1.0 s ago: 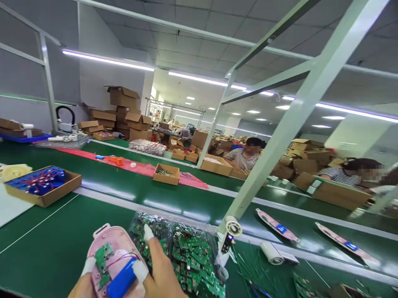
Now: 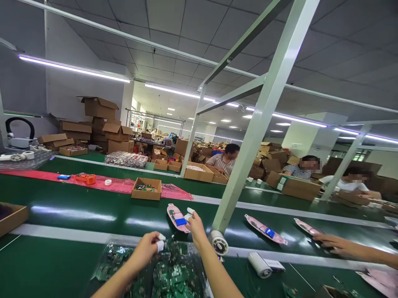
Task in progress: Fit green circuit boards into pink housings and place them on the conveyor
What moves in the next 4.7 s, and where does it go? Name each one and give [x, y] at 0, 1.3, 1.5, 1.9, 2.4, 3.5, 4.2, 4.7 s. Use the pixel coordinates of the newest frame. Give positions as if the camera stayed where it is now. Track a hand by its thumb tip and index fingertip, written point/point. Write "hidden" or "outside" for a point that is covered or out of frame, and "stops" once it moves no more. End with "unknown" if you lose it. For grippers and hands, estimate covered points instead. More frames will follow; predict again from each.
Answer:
bunch of green circuit boards: hidden outside outside [119, 274] [133, 271] [129, 295] [122, 278] [126, 272]
left hand: [161, 247]/[164, 246] outside outside [102, 290]/[101, 287] [109, 288]/[119, 268] [128, 291]/[118, 297] [101, 275]/[109, 260] [138, 285]/[144, 276]

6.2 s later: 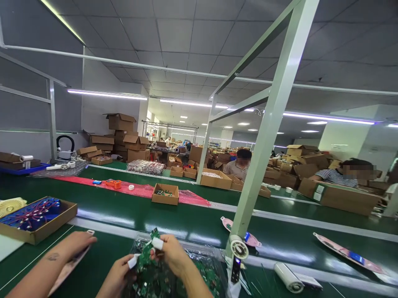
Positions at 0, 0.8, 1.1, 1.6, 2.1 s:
bunch of green circuit boards: [147, 253] [184, 266] [181, 264] [161, 267] [154, 261]
left hand: [141, 259]/[142, 258] [176, 274]/[179, 266] [179, 260]/[175, 263] [152, 259]/[153, 263] [144, 267]/[145, 262]
right hand: [150, 237]/[150, 250] [200, 278]/[190, 256] [192, 274]/[184, 247] [167, 265]/[169, 277] [159, 262]/[161, 270]

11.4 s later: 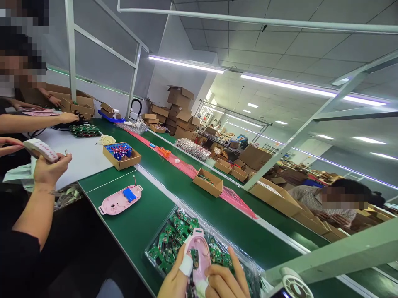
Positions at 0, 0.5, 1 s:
left hand: [114, 196]/[122, 189] [185, 259]/[184, 246] [111, 199]/[122, 194]

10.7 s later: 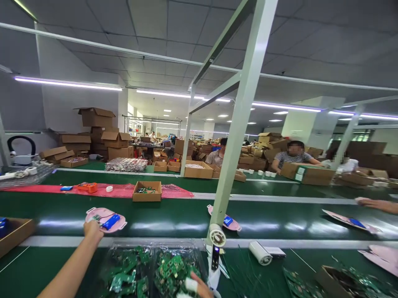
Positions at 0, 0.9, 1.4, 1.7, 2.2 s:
pink housing with blue battery: [106, 220] [119, 226] stops
small green circuit board: hidden [176, 256] [170, 296] outside outside
left hand: [98, 211]/[97, 212] [171, 260]/[178, 258] outside outside/[139, 286] outside

